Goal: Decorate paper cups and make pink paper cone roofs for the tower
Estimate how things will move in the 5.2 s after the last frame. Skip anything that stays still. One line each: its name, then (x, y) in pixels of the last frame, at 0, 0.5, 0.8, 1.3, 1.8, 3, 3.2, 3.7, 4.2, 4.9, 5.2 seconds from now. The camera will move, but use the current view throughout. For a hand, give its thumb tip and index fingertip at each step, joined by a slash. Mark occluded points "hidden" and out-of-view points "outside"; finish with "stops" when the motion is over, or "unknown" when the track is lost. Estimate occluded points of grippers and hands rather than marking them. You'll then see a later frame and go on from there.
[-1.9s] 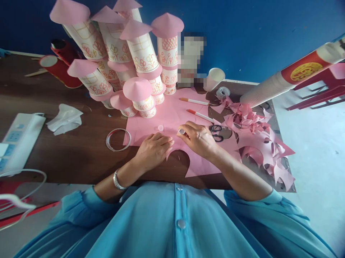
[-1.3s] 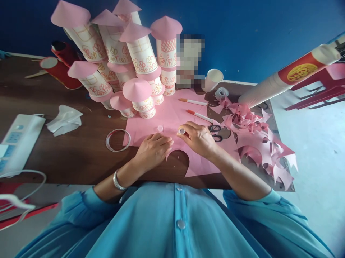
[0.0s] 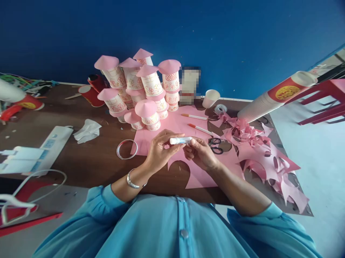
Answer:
white glue stick: (182, 140) (182, 142) (181, 142) (185, 139) (188, 133) (208, 121) stops
small glue stick cap: (173, 141) (172, 143) (172, 143) (177, 138) (180, 131) hidden hidden hidden hidden hidden hidden
pink paper circle / cone roof: hidden hidden hidden hidden (186, 145) (186, 145) (186, 145) (189, 146) (189, 148) (198, 132) (195, 125)
left hand: (185, 144)/(185, 136) (185, 144)/(183, 138) (185, 145)/(182, 139) (180, 147)/(180, 132) (166, 141)/(167, 138) (172, 142)/(172, 131) (171, 148)/(174, 135) (173, 152)/(177, 137) (174, 151)/(173, 146) (175, 132)/(173, 134) (175, 130)/(171, 134)
right hand: (191, 139)/(189, 146) (190, 144)/(189, 138) (189, 144)/(187, 143) (192, 141)/(189, 138) (195, 134)/(193, 135) (209, 124)/(207, 121) (213, 126)/(208, 121) (181, 155)/(187, 150) (184, 153)/(185, 147) (187, 134)/(189, 138) (185, 135)/(187, 139)

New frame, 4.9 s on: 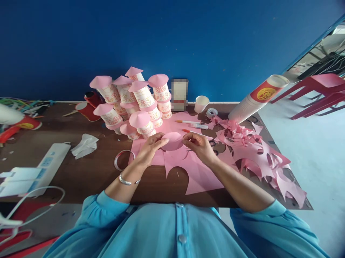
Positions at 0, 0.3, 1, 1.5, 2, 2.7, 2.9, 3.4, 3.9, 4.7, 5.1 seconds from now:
pink paper circle / cone roof: (173, 141) (168, 136) (170, 133) (173, 134) (174, 135) (176, 132) (177, 131) (176, 133) (175, 131) (178, 130) (180, 126)
left hand: (169, 139)/(168, 142) (169, 138)/(166, 141) (174, 141)/(171, 144) (176, 143)/(173, 146) (177, 142)/(173, 146) (183, 144)/(177, 146) (185, 149)/(176, 148) (182, 148)/(177, 149) (178, 150)/(175, 149) (173, 138)/(170, 142) (177, 142)/(175, 144)
right hand: (181, 140)/(183, 144) (179, 141)/(181, 145) (179, 139)/(182, 143) (178, 140)/(182, 144) (179, 140)/(182, 143) (182, 137)/(186, 135) (183, 137)/(187, 134) (182, 138)/(187, 136) (180, 141)/(181, 140) (183, 138)/(184, 144) (185, 137)/(186, 144)

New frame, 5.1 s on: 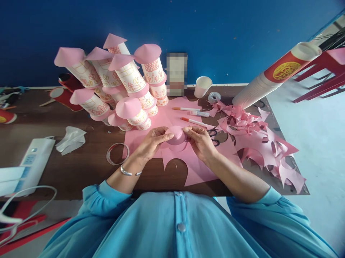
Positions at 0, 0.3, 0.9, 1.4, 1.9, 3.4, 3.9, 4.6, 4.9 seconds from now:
right hand: (183, 129)/(185, 135) (184, 128)/(185, 135) (181, 132)/(180, 136) (178, 135)/(181, 137) (175, 142)/(175, 140) (181, 132)/(184, 140) (175, 141)/(176, 139) (180, 133)/(181, 137) (185, 125)/(180, 136)

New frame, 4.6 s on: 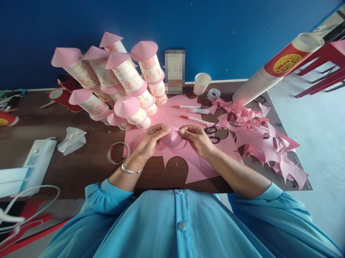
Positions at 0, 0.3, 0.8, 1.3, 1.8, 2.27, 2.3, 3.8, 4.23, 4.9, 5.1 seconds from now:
pink paper circle / cone roof: (174, 138) (174, 135) (167, 127) (167, 126) (170, 124) (171, 126) (171, 127) (170, 130) stops
black-handled scissors: (211, 134) (211, 134) (201, 137) (202, 137) (206, 136) (192, 138) stops
left hand: (171, 128)/(166, 135) (170, 127)/(166, 133) (159, 120)/(158, 122) (158, 119)/(156, 121) (161, 115)/(158, 119) (162, 118)/(159, 127) (162, 118)/(158, 127) (163, 120)/(161, 126) (164, 120)/(161, 126) (164, 120)/(160, 128) (165, 119)/(159, 128)
right hand: (179, 131)/(181, 135) (184, 123)/(179, 134) (206, 129)/(202, 128) (213, 135)/(205, 133) (209, 140)/(202, 127) (187, 147)/(180, 136) (187, 147)/(180, 137) (187, 149)/(189, 151) (188, 148)/(190, 152) (188, 149)/(189, 153) (188, 149)/(184, 149)

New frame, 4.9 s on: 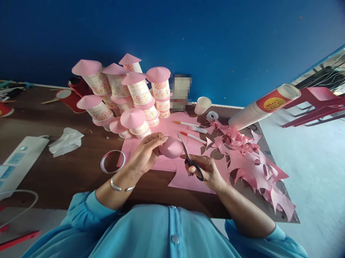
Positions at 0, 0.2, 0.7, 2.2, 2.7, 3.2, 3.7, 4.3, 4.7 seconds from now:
pink paper circle / cone roof: (172, 148) (171, 147) (170, 147) (168, 144) (169, 145) (174, 152) (168, 165) stops
black-handled scissors: (190, 159) (190, 159) (189, 161) (193, 156) (196, 158) (205, 156) stops
left hand: (169, 137)/(162, 143) (169, 137)/(162, 143) (168, 137)/(161, 142) (164, 135)/(158, 139) (162, 137)/(158, 138) (167, 148)/(165, 148) (166, 157)/(163, 158) (166, 161)/(161, 164) (166, 161)/(160, 165)
right hand: (187, 168)/(186, 171) (187, 168)/(182, 167) (187, 171)/(178, 162) (187, 160)/(188, 153) (205, 163)/(197, 153) (190, 161)/(183, 157) (177, 160)/(178, 164) (165, 178)/(174, 172) (165, 179)/(172, 172)

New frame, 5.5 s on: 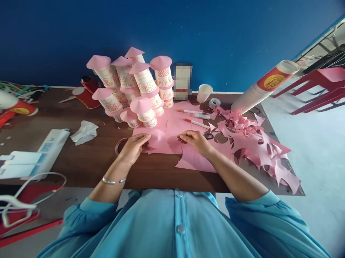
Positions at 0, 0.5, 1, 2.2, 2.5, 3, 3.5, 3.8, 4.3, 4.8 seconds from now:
pink paper circle / cone roof: (156, 139) (142, 136) stops
black-handled scissors: (209, 136) (209, 136) (209, 136) (205, 139) (218, 145) (218, 145) (218, 145) (218, 145) (218, 145) hidden
thin tape ring: (123, 147) (123, 147) (123, 147) (123, 147) (123, 147) (123, 147) (123, 147) (108, 145) (117, 146) (118, 145)
left hand: (153, 135)/(151, 139) (140, 138)/(136, 134) (137, 144)/(138, 142) (163, 152)/(165, 143) (166, 155)/(167, 144) (164, 155)/(165, 145) (151, 144)/(153, 143) (132, 143)/(134, 141) (120, 152)/(121, 151) (121, 150)/(122, 150)
right hand: (177, 137)/(177, 139) (179, 141)/(177, 143) (193, 143)/(190, 141) (207, 138)/(203, 137) (185, 146)/(182, 137) (184, 145)/(183, 137) (183, 143)/(183, 138) (176, 145)/(174, 136) (178, 143)/(175, 136) (196, 132)/(194, 131)

